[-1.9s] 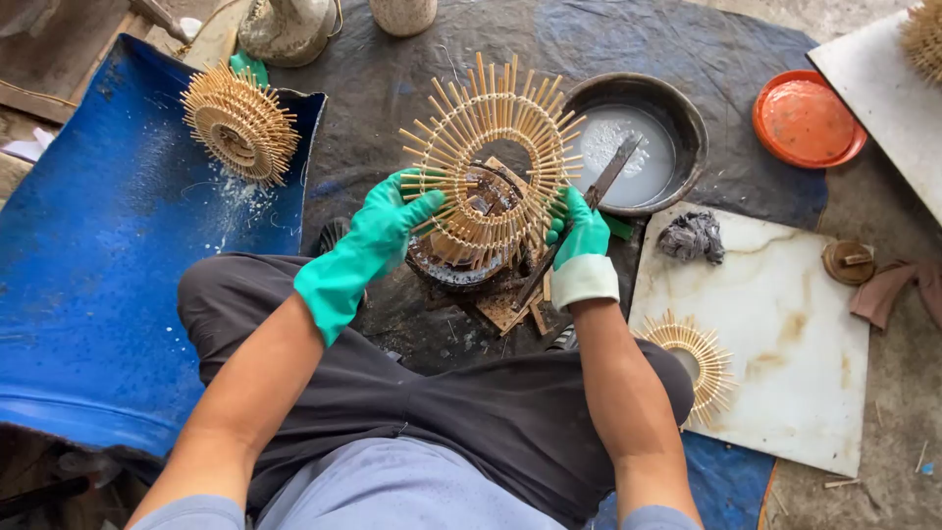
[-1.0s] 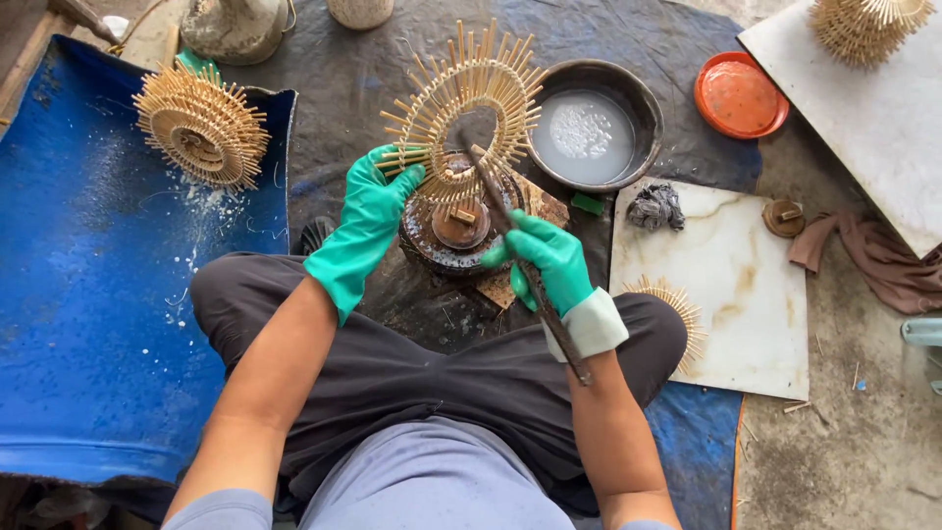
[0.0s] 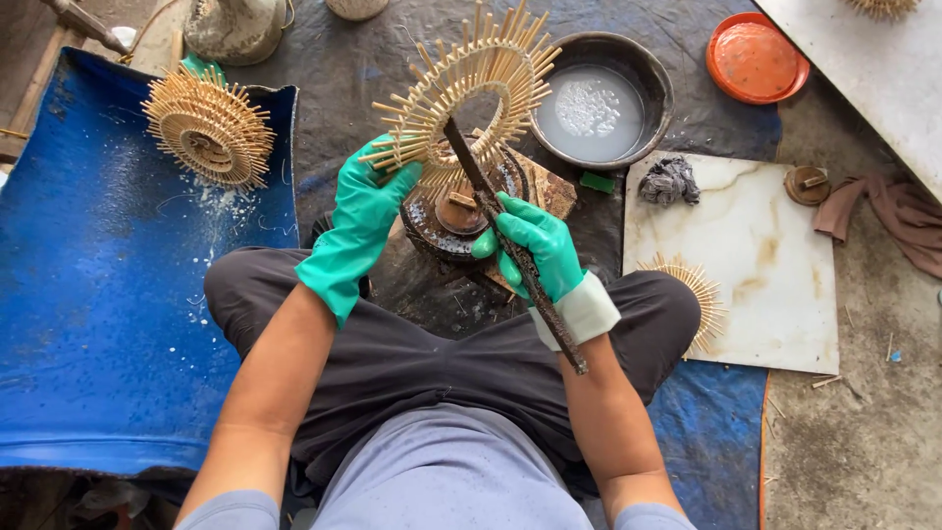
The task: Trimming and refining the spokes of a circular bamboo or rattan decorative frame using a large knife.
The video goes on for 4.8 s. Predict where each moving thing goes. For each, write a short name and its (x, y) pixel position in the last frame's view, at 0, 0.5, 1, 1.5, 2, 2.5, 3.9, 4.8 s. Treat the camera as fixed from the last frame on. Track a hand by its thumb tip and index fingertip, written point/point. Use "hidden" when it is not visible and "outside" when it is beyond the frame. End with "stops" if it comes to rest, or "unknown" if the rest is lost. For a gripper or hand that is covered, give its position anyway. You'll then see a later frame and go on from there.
large rattan sunburst frame: (468, 103) (460, 101) (437, 95) (458, 99) (444, 108) (444, 103) (446, 126) (450, 163)
long dark knife: (515, 247) (510, 250) (516, 262) (505, 260) (508, 258) (508, 243) (510, 248) (568, 188)
left hand: (419, 170)/(412, 138) (406, 158)/(400, 134) (396, 159)/(388, 138) (413, 172)/(406, 140) (396, 166)/(386, 146) (412, 177)/(395, 144) (406, 183)/(393, 157) (425, 211)/(436, 191)
right hand: (511, 213)/(494, 191) (497, 224)/(487, 202) (506, 211)/(498, 190) (492, 239)/(478, 215) (491, 237)/(480, 214) (501, 221)/(478, 199) (499, 223)/(478, 208) (566, 155)/(540, 172)

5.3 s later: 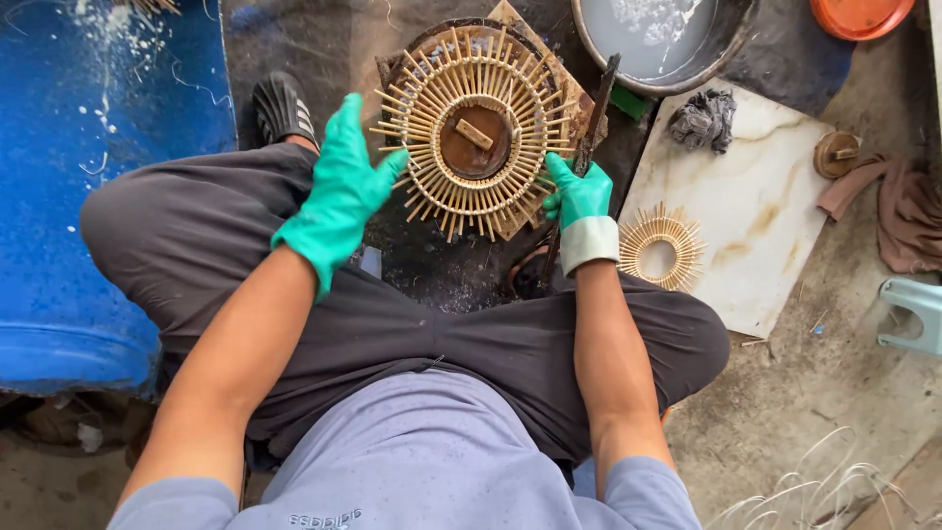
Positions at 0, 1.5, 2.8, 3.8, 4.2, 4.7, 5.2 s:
large rattan sunburst frame: (474, 135) (468, 161) (462, 184) (462, 172) (463, 166) (461, 162) (458, 156)
long dark knife: (580, 169) (567, 156) (549, 169) (561, 144) (559, 146) (560, 146) (556, 154)
left hand: (404, 154)/(354, 97) (485, 153)/(499, 125) (498, 149)/(494, 143) (404, 166)/(378, 138) (406, 167)/(380, 137) (451, 179)/(445, 135) (479, 196)/(464, 140)
right hand: (552, 155)/(558, 161) (536, 169)/(549, 172) (511, 191)/(558, 169) (518, 176)/(566, 150) (519, 174)/(564, 151) (520, 171)/(559, 158) (520, 164)/(564, 151)

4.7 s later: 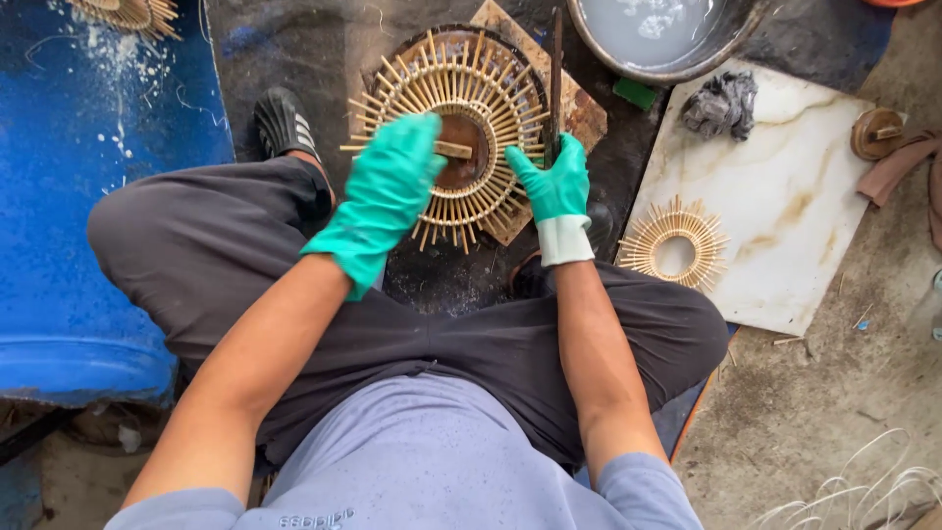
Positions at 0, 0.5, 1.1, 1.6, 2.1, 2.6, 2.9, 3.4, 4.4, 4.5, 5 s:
large rattan sunburst frame: (449, 143) (446, 137) (444, 123) (443, 124) (441, 107) (440, 107) (439, 109) (456, 130) (464, 126) (465, 127) (466, 138)
long dark knife: (555, 125) (551, 136) (574, 211) (525, 236) (522, 227) (540, 245) (538, 253) (534, 257) (543, 283) (545, 275) (556, 265)
brown wooden disc with handle: (455, 152) (455, 152) (448, 126) (447, 130) (444, 111) (443, 113) (442, 115) (460, 136) (469, 130) (472, 131) (470, 144)
left hand: (438, 163)/(430, 117) (470, 178)/(453, 118) (456, 161)/(442, 98) (457, 159)/(451, 99) (461, 148)/(432, 86) (457, 151)/(433, 87) (456, 150)/(433, 85) (452, 138)/(463, 107) (482, 164)/(469, 102) (480, 165)/(471, 103) (465, 153)/(472, 120)
right hand: (511, 153)/(555, 138) (511, 147)/(560, 131) (567, 198)/(591, 162) (512, 221)/(521, 189) (513, 205)/(525, 177) (545, 220)/(556, 191) (528, 232)/(531, 207) (531, 231)/(537, 207) (540, 254)/(542, 232) (553, 250)/(557, 229) (558, 238)/(560, 213)

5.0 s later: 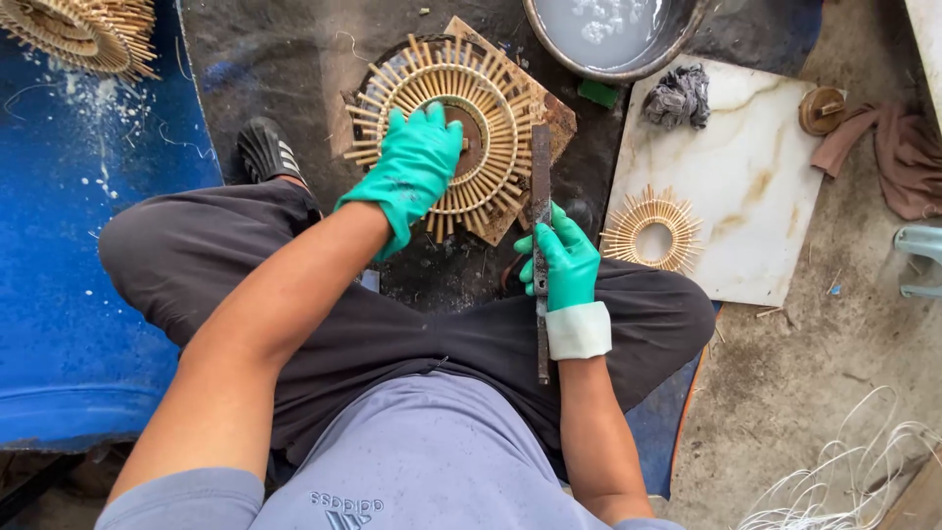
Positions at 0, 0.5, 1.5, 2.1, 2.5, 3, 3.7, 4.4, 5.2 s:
large rattan sunburst frame: (446, 137) (445, 133) (431, 130) (431, 123) (440, 129) (448, 142) (449, 138) (435, 152) (430, 170)
long dark knife: (542, 253) (527, 242) (524, 229) (528, 232) (572, 199) (551, 147) (549, 118) stops
left hand: (446, 152)/(450, 119) (446, 166)/(444, 110) (431, 145)/(439, 106) (428, 137)/(445, 104) (422, 136)/(430, 102) (417, 142)/(407, 109) (409, 148)/(408, 112) (397, 132)/(398, 116) (390, 162)/(393, 151)
right hand: (541, 226)/(543, 202) (512, 216)/(511, 192) (519, 212)/(519, 189) (526, 211)/(529, 187) (568, 182)/(578, 154) (562, 147)/(574, 112) (474, 102)/(505, 126) (408, 115)/(443, 108) (409, 132)/(441, 122)

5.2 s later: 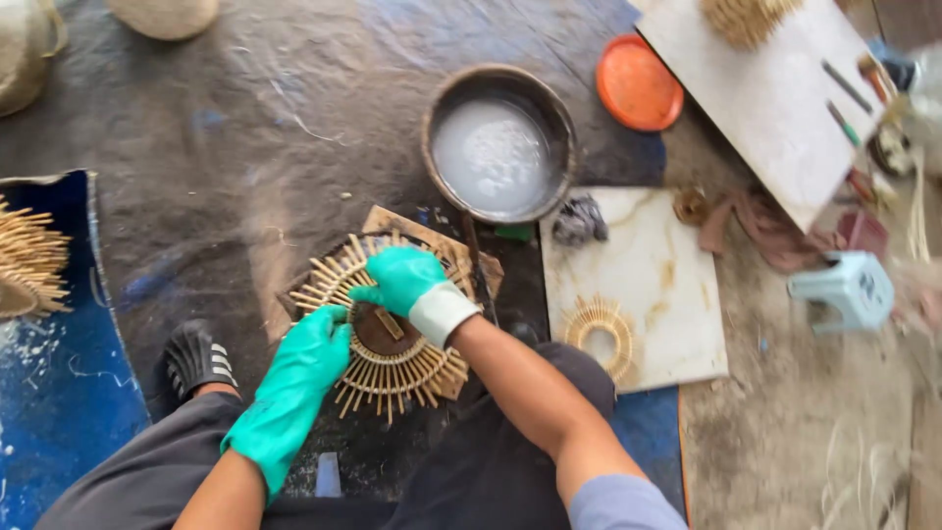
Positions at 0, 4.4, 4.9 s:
large rattan sunburst frame: (383, 321) (193, 142) (290, 250)
left hand: (345, 325)/(345, 314) (57, 216)/(49, 189) (204, 300)/(206, 263)
right hand: (355, 298)/(381, 279) (796, 316)/(778, 295) (396, 215)/(386, 219)

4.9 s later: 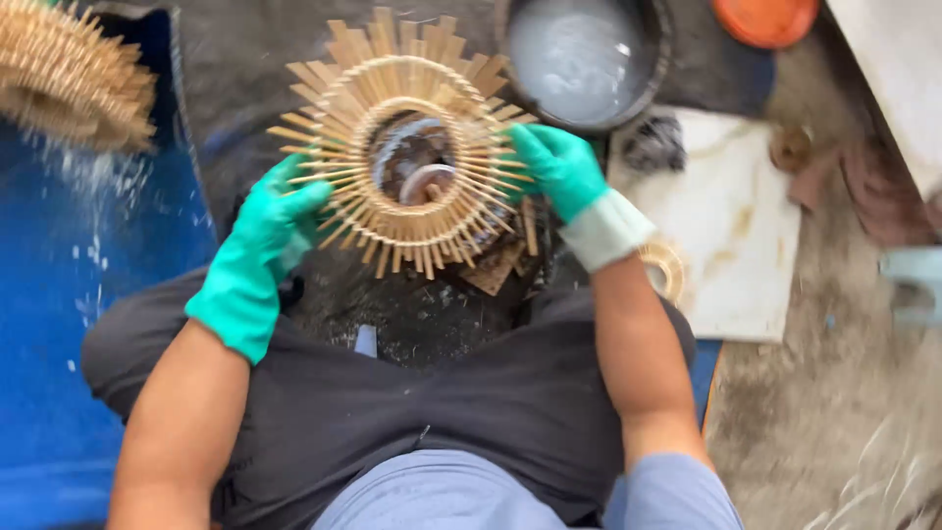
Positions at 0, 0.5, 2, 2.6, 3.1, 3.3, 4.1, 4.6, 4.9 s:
large rattan sunburst frame: (408, 152) (436, 175) (424, 183) (383, 190) (353, 133) (438, 135) (458, 186) stops
brown wooden disc with handle: (434, 191) (434, 191) (434, 191) (400, 187) (396, 143) (468, 138) (460, 181) stops
left hand: (322, 185)/(325, 151) (368, 198)/(371, 183) (385, 201)/(348, 153) (392, 189)/(386, 168) (338, 149)/(329, 142) (286, 145)/(310, 151) (379, 215)/(371, 240) (452, 214)/(409, 134) (459, 211)/(404, 134)
right hand: (520, 132)/(504, 137) (506, 171)/(515, 177) (531, 143)/(558, 148) (512, 129)/(530, 129) (512, 111)/(530, 86) (571, 110)/(541, 123) (547, 112)/(541, 108) (492, 156)/(522, 168) (492, 140)/(522, 154)

